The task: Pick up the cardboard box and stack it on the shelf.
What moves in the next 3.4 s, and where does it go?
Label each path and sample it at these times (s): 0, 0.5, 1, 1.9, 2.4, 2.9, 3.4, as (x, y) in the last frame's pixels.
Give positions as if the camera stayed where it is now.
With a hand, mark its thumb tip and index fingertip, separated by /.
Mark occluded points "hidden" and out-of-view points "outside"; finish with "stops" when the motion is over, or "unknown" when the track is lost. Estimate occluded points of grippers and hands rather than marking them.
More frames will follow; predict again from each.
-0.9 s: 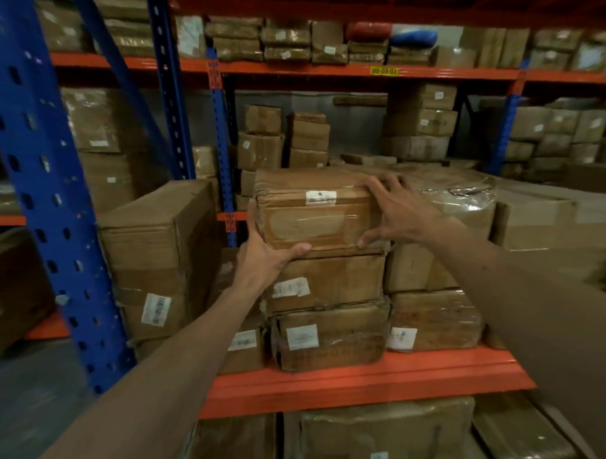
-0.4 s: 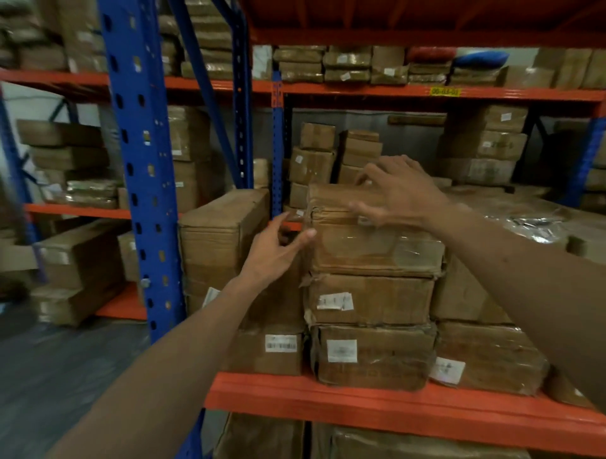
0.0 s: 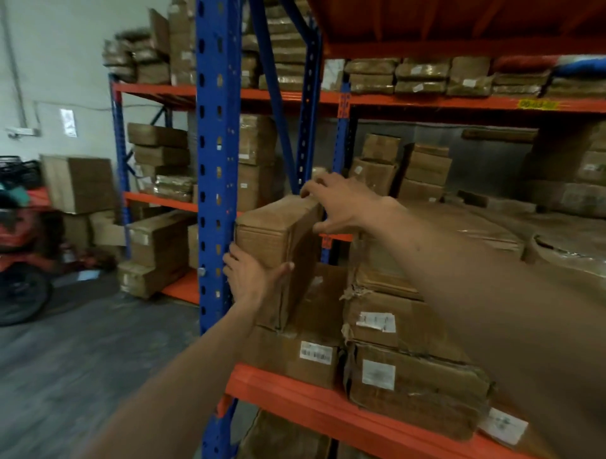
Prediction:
long brown cardboard box: (277, 254) (280, 255) (284, 257) (285, 273) (289, 278) (288, 280) (287, 292)
left hand: (294, 262)/(230, 241) (298, 297)/(244, 241) (284, 312)/(279, 242) (277, 305)/(306, 273) (270, 330)/(299, 280) (276, 317)/(298, 280) (299, 360)/(314, 299)
right hand: (312, 227)/(302, 192) (275, 256)/(263, 213) (300, 272)/(313, 223) (317, 300)/(320, 266) (318, 313)/(322, 283) (326, 290)/(327, 280) (367, 348)/(352, 330)

